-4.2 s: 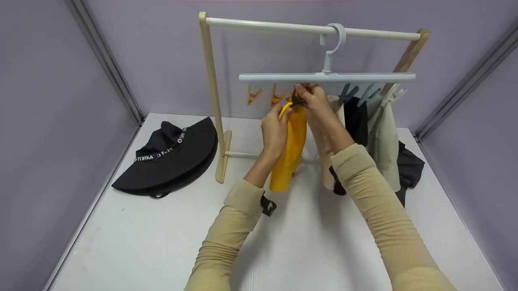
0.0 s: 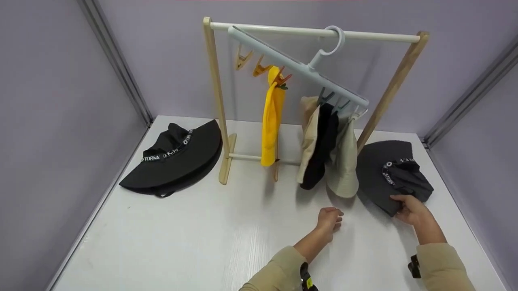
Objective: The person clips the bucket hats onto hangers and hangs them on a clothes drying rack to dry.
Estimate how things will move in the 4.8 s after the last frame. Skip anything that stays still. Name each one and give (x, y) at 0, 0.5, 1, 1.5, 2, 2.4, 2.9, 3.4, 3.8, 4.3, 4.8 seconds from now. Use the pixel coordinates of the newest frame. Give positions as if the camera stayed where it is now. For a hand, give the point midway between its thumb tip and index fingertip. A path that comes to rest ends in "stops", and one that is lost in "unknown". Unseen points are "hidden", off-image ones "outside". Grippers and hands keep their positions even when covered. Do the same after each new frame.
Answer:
dark gray bucket hat with lettered band: hidden (382, 203) (379, 203) (377, 204) (372, 207) (369, 205) (366, 209) (363, 211) (361, 213) (349, 214) (333, 211)

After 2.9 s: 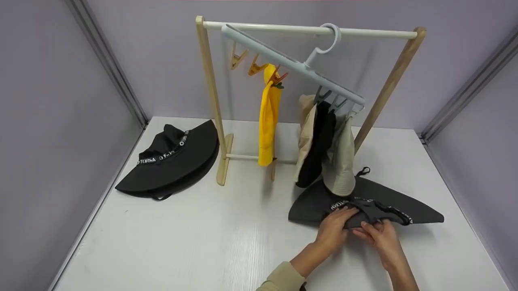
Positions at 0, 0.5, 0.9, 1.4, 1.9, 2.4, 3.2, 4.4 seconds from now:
dark gray bucket hat with lettered band: (365, 207) (362, 210) (361, 211) (348, 213) (332, 210) (310, 207) (286, 211) (212, 210)
left hand: (351, 217) (341, 214) (341, 214) (329, 208) (312, 202) (293, 198) (274, 208) (190, 208)
right hand: (366, 220) (382, 217) (387, 216) (373, 217) (352, 214) (328, 210) (297, 211) (309, 210)

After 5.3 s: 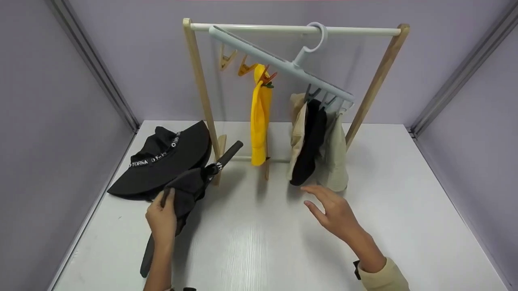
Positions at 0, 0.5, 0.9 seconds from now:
dark gray bucket hat with lettered band: (188, 194) (189, 188) (211, 172)
left hand: (173, 192) (179, 177) (200, 155)
right hand: (302, 196) (291, 167) (270, 109)

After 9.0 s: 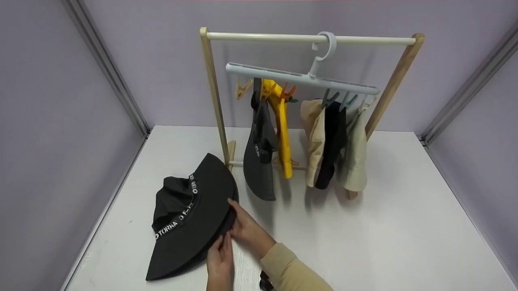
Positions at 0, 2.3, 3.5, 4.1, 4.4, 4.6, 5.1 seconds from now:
black bucket hat with lettered band: (193, 215) (225, 227) (226, 196) (252, 195) (252, 198) (251, 197) (251, 189)
left hand: (217, 233) (205, 264) (243, 255) (242, 225) (230, 187) (237, 171) (239, 161)
right hand: (222, 203) (257, 211) (237, 221) (260, 208) (259, 204) (256, 203) (251, 195)

